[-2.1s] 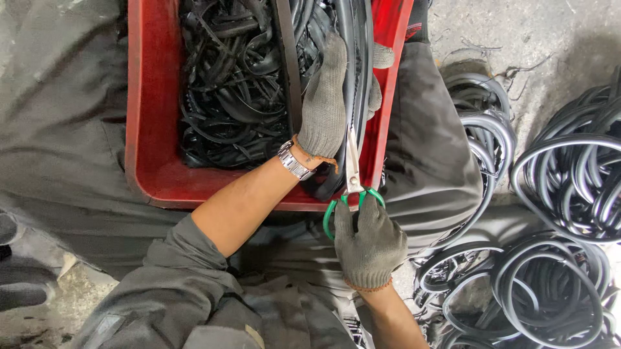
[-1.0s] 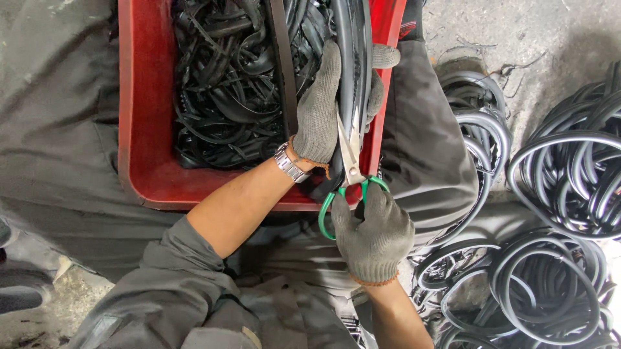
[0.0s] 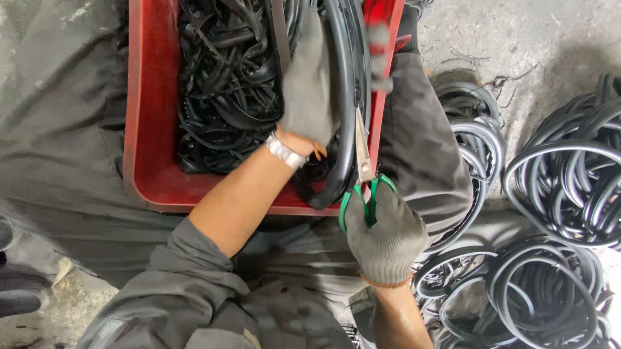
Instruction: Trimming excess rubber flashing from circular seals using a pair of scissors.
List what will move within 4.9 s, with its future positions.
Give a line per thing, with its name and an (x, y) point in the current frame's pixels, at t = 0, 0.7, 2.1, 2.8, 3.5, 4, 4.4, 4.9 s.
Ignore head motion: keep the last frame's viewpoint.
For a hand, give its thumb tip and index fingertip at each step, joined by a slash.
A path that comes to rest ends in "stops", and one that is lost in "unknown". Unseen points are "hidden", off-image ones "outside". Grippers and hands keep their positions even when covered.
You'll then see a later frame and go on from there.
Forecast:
green-handled scissors: (365, 171) (356, 198) (354, 171) (354, 169) (359, 177) (357, 185) (357, 172) (365, 157)
black rubber ring seal: (351, 73) (363, 66) (355, 69) (355, 72) (354, 72) (353, 73) (353, 71) (363, 67)
left hand: (303, 11)/(362, 16) (333, 26)/(389, 67) (333, 42)/(376, 70) (334, 40)/(374, 65) (328, 37)/(381, 41) (329, 41)/(373, 66) (329, 44)/(373, 62) (336, 52)/(385, 38)
right hand: (355, 189)/(372, 183) (342, 213)/(362, 214) (341, 187)/(363, 185) (337, 187)/(362, 185) (345, 192)/(367, 179) (344, 200)/(363, 204) (343, 189)/(366, 190) (348, 175)/(371, 181)

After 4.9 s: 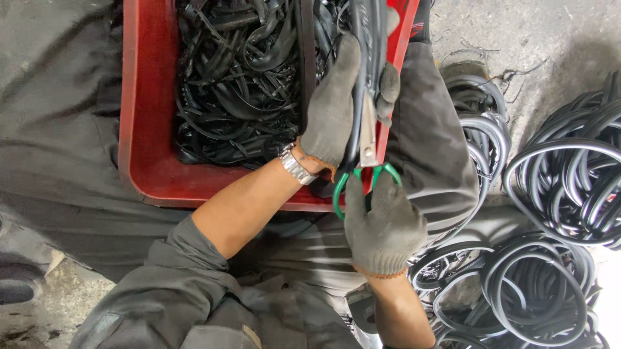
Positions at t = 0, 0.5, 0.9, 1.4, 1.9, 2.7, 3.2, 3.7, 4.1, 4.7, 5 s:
green-handled scissors: (368, 155) (376, 175) (369, 161) (382, 148) (383, 187) (359, 148) (374, 127) (443, 86) (389, 168) (369, 171) (372, 155)
black rubber ring seal: (370, 60) (365, 67) (368, 64) (375, 65) (410, 41) (369, 53) (374, 49) (376, 57) (367, 57) (372, 58) (377, 59)
left hand: (342, 43)/(393, 29) (341, 46)/(389, 32) (344, 53)/(388, 34) (348, 53)/(405, 51) (385, 32)/outside (335, 33)/(387, 55) (344, 42)/(394, 69) (354, 45)/(405, 41) (338, 41)/(397, 39) (344, 43)/(399, 32) (351, 54)/(404, 37)
right hand: (350, 174)/(374, 180) (361, 194)/(386, 183) (349, 183)/(380, 179) (370, 171)/(395, 162) (361, 206)/(392, 199) (341, 166)/(375, 156) (364, 150)/(379, 138) (443, 101)/(437, 99) (381, 181)/(394, 184) (349, 189)/(378, 191) (352, 176)/(388, 169)

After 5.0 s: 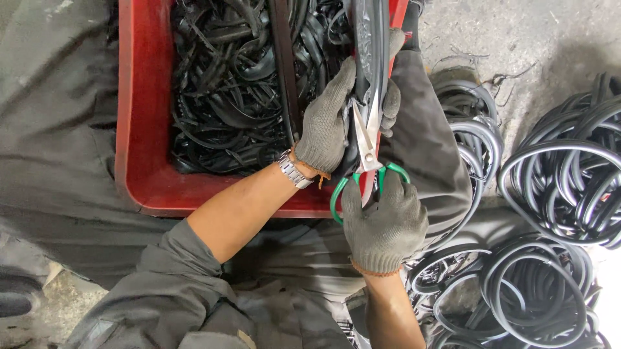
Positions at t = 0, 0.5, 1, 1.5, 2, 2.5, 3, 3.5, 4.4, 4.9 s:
green-handled scissors: (369, 160) (376, 147) (451, 96) (403, 156) (364, 163) (383, 136) (365, 150) (374, 157) (363, 164) (357, 164)
black rubber ring seal: (371, 66) (374, 64) (375, 68) (380, 64) (372, 64) (385, 61) (373, 48) (388, 55) (374, 57) (360, 73)
left hand: (344, 61)/(397, 44) (347, 62)/(398, 44) (353, 66)/(402, 70) (359, 79)/(399, 65) (349, 66)/(394, 85) (370, 83)/(378, 87) (368, 90)/(326, 95) (350, 137)/(368, 88) outside (345, 130)/(366, 112)
right hand: (349, 181)/(384, 174) (365, 169)/(380, 171) (452, 110)/(445, 119) (378, 174)/(396, 162) (345, 183)/(372, 178) (361, 154)/(371, 144) (340, 169)/(350, 158) (345, 174)/(353, 165) (332, 184)/(343, 175) (330, 188)/(338, 177)

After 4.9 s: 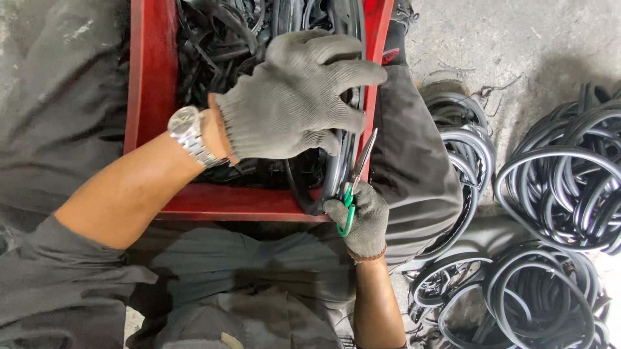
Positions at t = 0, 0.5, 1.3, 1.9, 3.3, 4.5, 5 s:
green-handled scissors: (354, 180) (355, 191) (356, 196) (345, 193) (333, 168) (342, 175) (365, 188)
black rubber ring seal: (352, 97) (352, 86) (348, 85) (324, 82) (316, 79) (337, 87) (340, 91)
right hand: (329, 204)/(337, 194) (329, 212)/(333, 203) (328, 215)/(335, 204) (318, 215)/(324, 200) (318, 185)/(350, 174) (327, 192)/(357, 185) (353, 207)/(370, 195)

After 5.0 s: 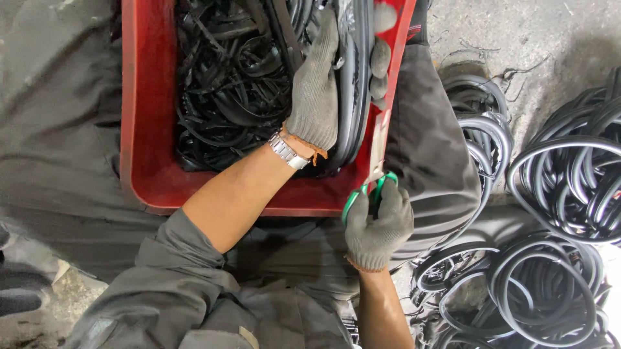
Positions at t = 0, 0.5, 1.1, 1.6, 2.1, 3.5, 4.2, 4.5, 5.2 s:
green-handled scissors: (376, 172) (361, 179) (366, 162) (372, 143) (399, 100) (401, 169) (346, 181) (350, 175) (352, 164)
black rubber ring seal: (355, 63) (366, 65) (370, 62) (373, 55) (381, 54) (344, 42) (351, 56) stops
left hand: (322, 19)/(376, 34) (337, 31)/(398, 41) (342, 37)/(399, 48) (345, 41)/(402, 61) (358, 54)/(404, 64) (315, 13)/(384, 33) (326, 10)/(388, 25) (324, 17)/(389, 26) (324, 28)/(382, 33)
right hand: (362, 191)/(380, 179) (349, 196)/(374, 189) (351, 180)/(379, 174) (355, 165)/(383, 163) (392, 127)/(416, 117) (393, 191)/(397, 185) (332, 198)/(356, 195) (335, 192)/(366, 182) (338, 184)/(369, 173)

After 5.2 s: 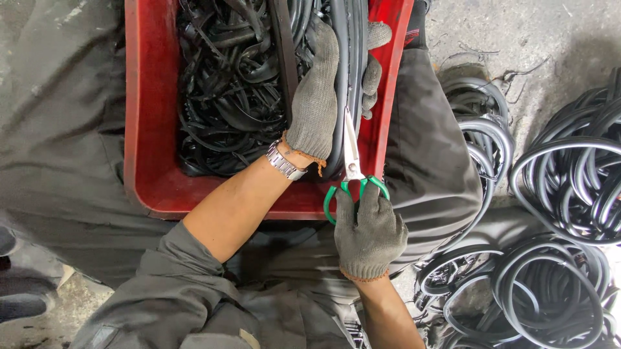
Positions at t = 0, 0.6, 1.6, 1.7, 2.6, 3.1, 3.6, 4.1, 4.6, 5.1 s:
green-handled scissors: (353, 170) (354, 159) (410, 108) (404, 122) (368, 199) (368, 189) (368, 175) (374, 179) (369, 181) (376, 176)
black rubber ring seal: (350, 63) (352, 62) (370, 65) (371, 67) (363, 83) stops
left hand: (325, 37)/(383, 40) (326, 44)/(384, 47) (343, 72)/(394, 79) (349, 75)/(399, 78) (340, 80)/(396, 88) (341, 85)/(392, 93) (341, 86)/(390, 95) (343, 93)/(390, 104) (340, 92)/(385, 86) (343, 92)/(387, 91)
right hand: (340, 190)/(371, 178) (341, 181)/(370, 173) (404, 134)/(404, 125) (404, 144)/(399, 136) (358, 223)/(381, 213) (354, 211)/(380, 206) (354, 201)/(381, 196) (355, 205)/(390, 188) (350, 207)/(383, 198) (361, 201)/(388, 199)

